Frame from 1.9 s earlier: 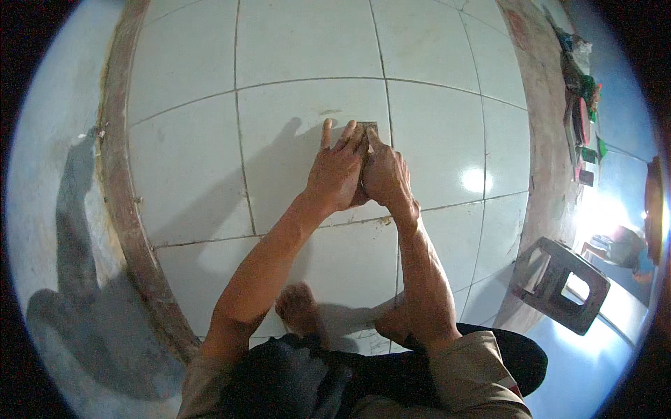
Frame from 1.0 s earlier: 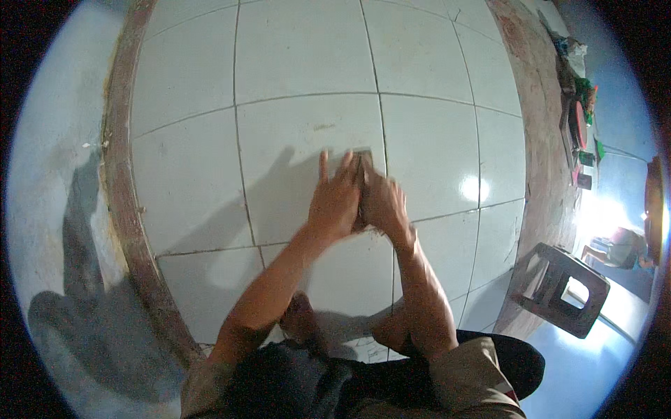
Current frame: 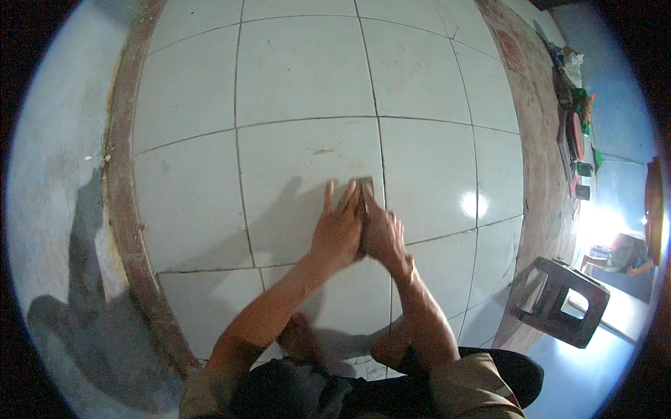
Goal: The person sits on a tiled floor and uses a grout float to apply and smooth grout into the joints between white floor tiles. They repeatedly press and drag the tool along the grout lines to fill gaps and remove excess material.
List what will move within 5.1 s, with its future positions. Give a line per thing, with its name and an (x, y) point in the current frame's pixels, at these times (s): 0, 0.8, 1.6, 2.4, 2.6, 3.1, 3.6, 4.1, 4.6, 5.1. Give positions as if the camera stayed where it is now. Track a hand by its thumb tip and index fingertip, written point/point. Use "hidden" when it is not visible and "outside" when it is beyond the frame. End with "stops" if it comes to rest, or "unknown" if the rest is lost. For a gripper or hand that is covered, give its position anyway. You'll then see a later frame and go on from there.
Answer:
flat metal grout scraper: (363, 202) (354, 177) (347, 149) (336, 226) (324, 154) (325, 205) (326, 225) (322, 221) (306, 183) (296, 148)
left hand: (365, 240)/(364, 196) (362, 219)/(357, 167) (350, 197)/(344, 144) (348, 266)/(335, 215) (334, 208)/(326, 152) (340, 252)/(325, 196) (340, 267)/(324, 216) (333, 269)/(320, 213) (321, 234)/(309, 176) (305, 201)/(293, 145)
right hand: (360, 216)/(367, 187) (354, 190)/(361, 161) (339, 171)/(347, 137) (335, 241)/(339, 201) (324, 179)/(332, 148) (325, 221)/(331, 185) (325, 243)/(331, 204) (322, 234)/(326, 195) (311, 201)/(314, 166) (297, 170)/(299, 145)

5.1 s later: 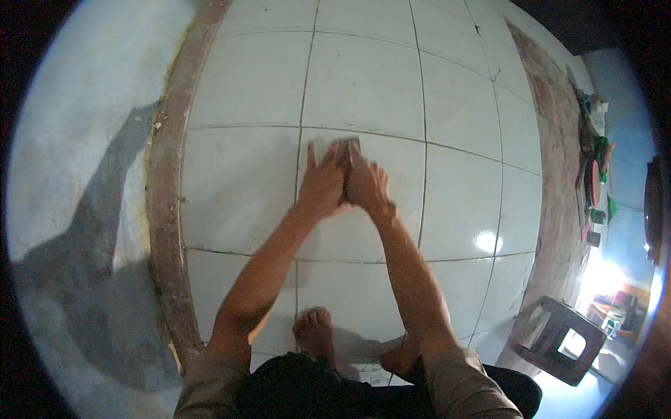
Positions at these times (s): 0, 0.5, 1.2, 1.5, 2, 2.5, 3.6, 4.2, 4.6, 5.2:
flat metal grout scraper: (348, 158) (337, 154) (336, 193) (332, 173) (335, 192) (330, 217) (320, 185) (333, 149) (340, 196) (337, 178)
left hand: (348, 208)/(347, 155) (342, 205)/(342, 151) (346, 240)/(341, 188) (342, 222)/(335, 168) (340, 239)/(334, 185) (337, 262)/(329, 208) (324, 231)/(319, 177) (333, 202)/(332, 153) (336, 240)/(340, 188) (337, 226)/(338, 175)
right hand: (345, 179)/(350, 157) (337, 175)/(345, 149) (339, 211)/(345, 178) (336, 190)/(343, 167) (335, 208)/(340, 177) (329, 232)/(335, 195) (318, 201)/(326, 171) (328, 177)/(337, 149) (336, 205)/(343, 180) (333, 195)/(345, 167)

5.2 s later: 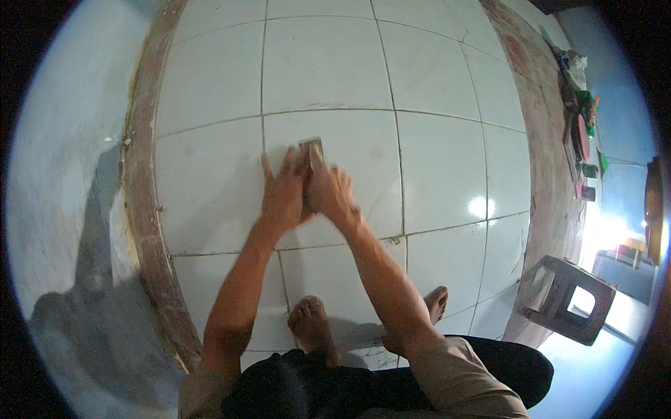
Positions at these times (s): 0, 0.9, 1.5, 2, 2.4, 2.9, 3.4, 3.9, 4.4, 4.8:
flat metal grout scraper: (310, 160) (353, 226) (368, 203) (368, 221) (363, 233) (361, 250) (356, 220) (351, 202) (377, 229) (377, 232)
left hand: (318, 210)/(311, 157) (356, 269)/(354, 219) (370, 242)/(369, 198) (368, 257)/(368, 212) (365, 273)/(363, 227) (372, 291)/(362, 245) (369, 282)/(357, 233) (369, 256)/(353, 206) (391, 284)/(379, 242) (422, 259)/(417, 225)
right hand: (310, 178)/(318, 148) (353, 235)/(362, 209) (364, 212)/(376, 184) (366, 230)/(376, 204) (361, 244)/(371, 216) (361, 264)/(368, 233) (357, 240)/(361, 215) (357, 219)/(355, 192) (388, 245)/(386, 238) (397, 255)/(396, 244)

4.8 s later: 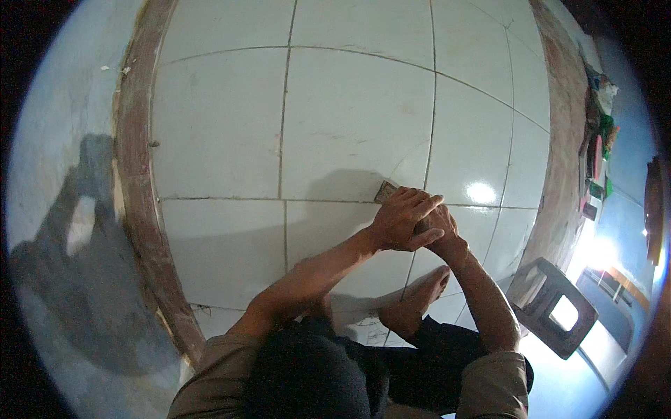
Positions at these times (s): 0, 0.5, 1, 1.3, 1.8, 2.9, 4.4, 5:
flat metal grout scraper: (392, 195) (383, 196) (378, 193) (326, 191) (309, 188) (382, 195) (366, 168) (350, 202)
left hand: (439, 232)/(438, 195) (428, 221)/(422, 196) (421, 213)/(417, 194) (369, 205)/(367, 189) (350, 199)/(349, 185) (419, 226)/(417, 215) (396, 202)/(396, 192) (373, 235)/(371, 212)
right hand: (407, 224)/(407, 211) (406, 221)/(411, 214) (404, 220)/(408, 215) (359, 221)/(366, 213) (345, 215)/(354, 209) (394, 232)/(396, 228) (364, 212)/(370, 202) (350, 238)/(355, 231)

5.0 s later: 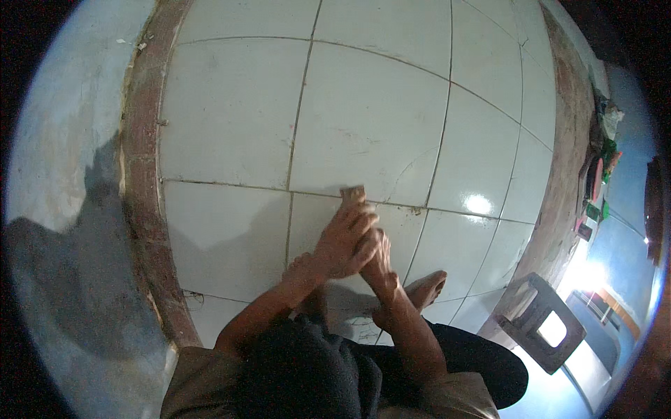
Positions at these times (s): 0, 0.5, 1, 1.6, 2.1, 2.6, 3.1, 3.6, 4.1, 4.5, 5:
flat metal grout scraper: (354, 200) (344, 161) (358, 147) (366, 191) (376, 185) (378, 192) (375, 196) (360, 163) (365, 147) (364, 170) (365, 188)
left hand: (375, 234)/(375, 211) (362, 206)/(363, 188) (374, 195)/(380, 179) (384, 222)/(386, 209) (391, 230)/(391, 214) (388, 233)/(393, 215) (388, 233)/(390, 218) (376, 199)/(376, 190) (381, 183)/(379, 173) (380, 196)/(383, 182) (382, 214)/(385, 201)
right hand: (350, 236)/(355, 230) (335, 210)/(342, 207) (347, 197)/(353, 190) (352, 222)/(362, 207) (357, 225)/(366, 222) (359, 227)/(366, 226) (357, 229)/(366, 225) (348, 206)/(353, 198) (353, 193)/(357, 177) (354, 207)/(360, 193) (355, 222)/(363, 210)

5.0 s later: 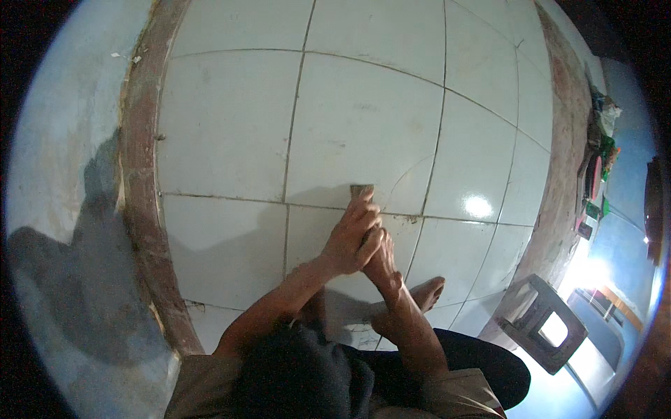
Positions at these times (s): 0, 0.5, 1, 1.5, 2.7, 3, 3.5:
flat metal grout scraper: (362, 197) (364, 188) (354, 166) (339, 138) (321, 193) (308, 139) (298, 165)
left hand: (379, 223)/(382, 211) (381, 222)/(380, 210) (368, 201)/(367, 191) (359, 176)/(357, 168) (340, 221)/(340, 210) (324, 177)/(324, 171) (311, 195)/(315, 188)
right hand: (353, 231)/(361, 219) (354, 225)/(361, 214) (344, 214)/(350, 200) (337, 195)/(340, 174) (322, 242)/(326, 218) (310, 197)/(315, 190) (300, 218)/(303, 201)

